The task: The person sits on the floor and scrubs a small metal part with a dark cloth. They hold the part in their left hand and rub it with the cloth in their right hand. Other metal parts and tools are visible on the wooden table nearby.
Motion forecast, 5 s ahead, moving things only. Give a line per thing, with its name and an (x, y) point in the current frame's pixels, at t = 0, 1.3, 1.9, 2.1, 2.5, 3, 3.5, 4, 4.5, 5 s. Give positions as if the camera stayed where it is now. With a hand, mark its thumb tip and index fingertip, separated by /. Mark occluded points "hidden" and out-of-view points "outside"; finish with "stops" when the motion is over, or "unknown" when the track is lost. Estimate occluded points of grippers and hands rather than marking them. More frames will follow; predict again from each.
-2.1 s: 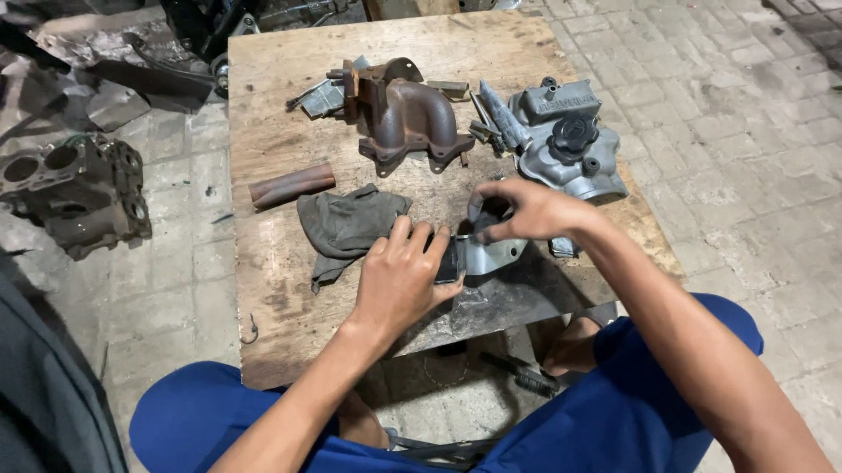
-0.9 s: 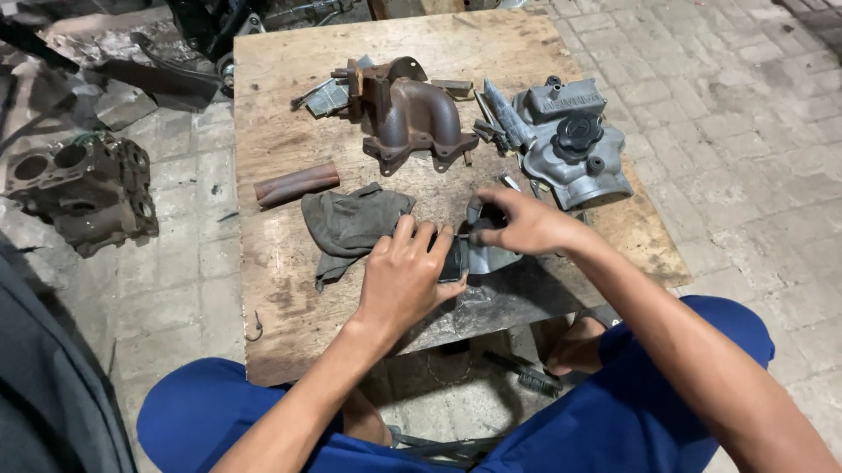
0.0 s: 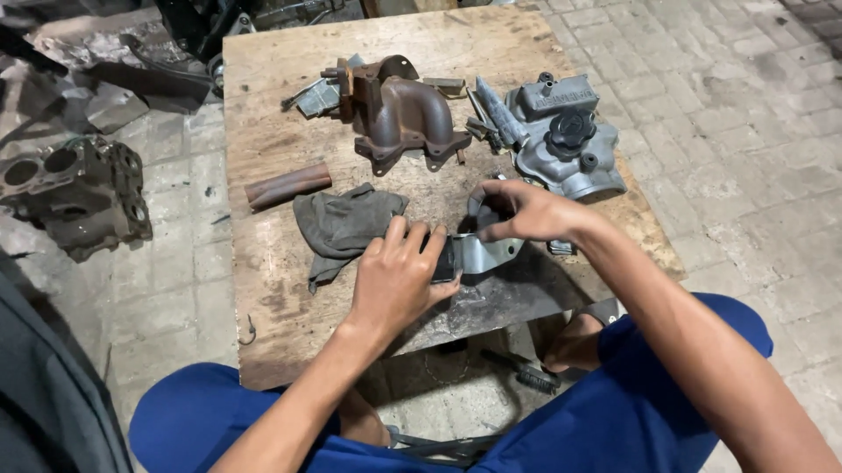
right hand: (494, 239)/(483, 205) (481, 243)/(476, 209) (485, 239)/(477, 218) (470, 246)/(471, 216) (472, 240)/(472, 223) (504, 221)/(487, 203) (486, 234)/(480, 226) (485, 239)/(486, 225) (490, 230)/(490, 214) (486, 239)/(483, 223)

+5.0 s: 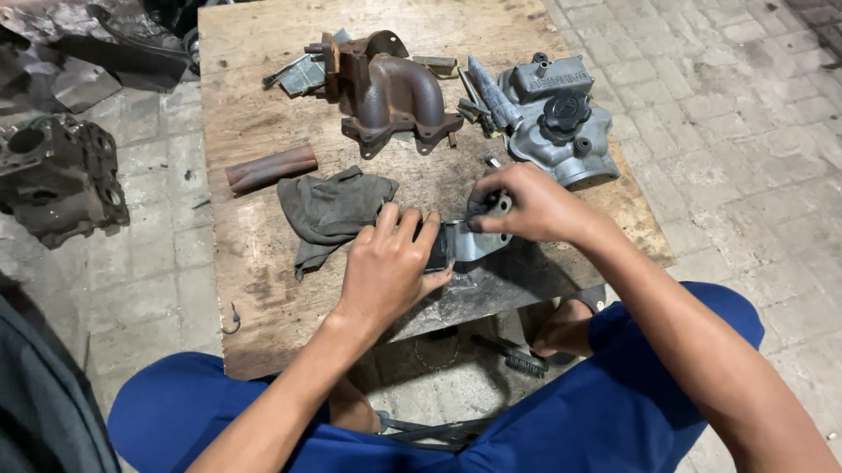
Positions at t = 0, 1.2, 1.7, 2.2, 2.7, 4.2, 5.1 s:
right hand: (479, 225)/(475, 209) (477, 222)/(473, 205) (468, 223)/(464, 208) (471, 228)/(468, 208) (479, 225)/(477, 200) (461, 227)/(462, 212) (483, 226)/(471, 203)

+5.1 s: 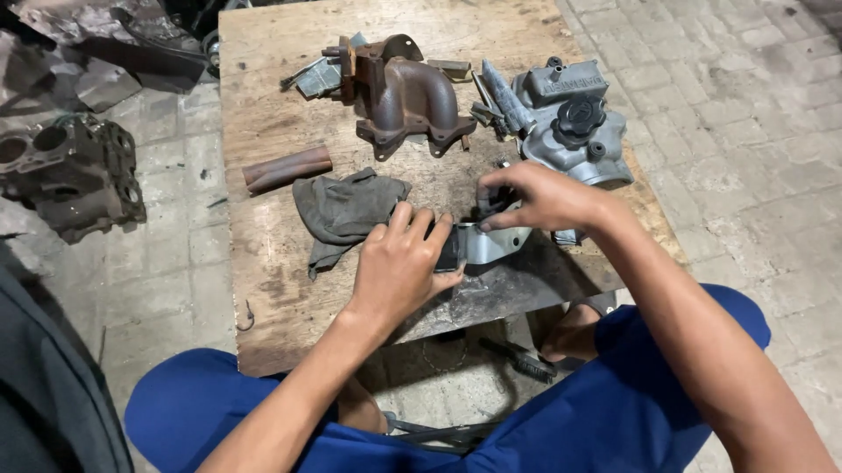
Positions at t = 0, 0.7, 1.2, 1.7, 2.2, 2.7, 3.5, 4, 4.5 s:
right hand: (494, 224)/(482, 201) (488, 220)/(483, 211) (491, 226)/(485, 204) (478, 228)/(482, 206) (470, 222)/(484, 214) (473, 236)/(486, 217) (479, 205)/(478, 181) (486, 224)/(482, 207) (487, 227)/(483, 213)

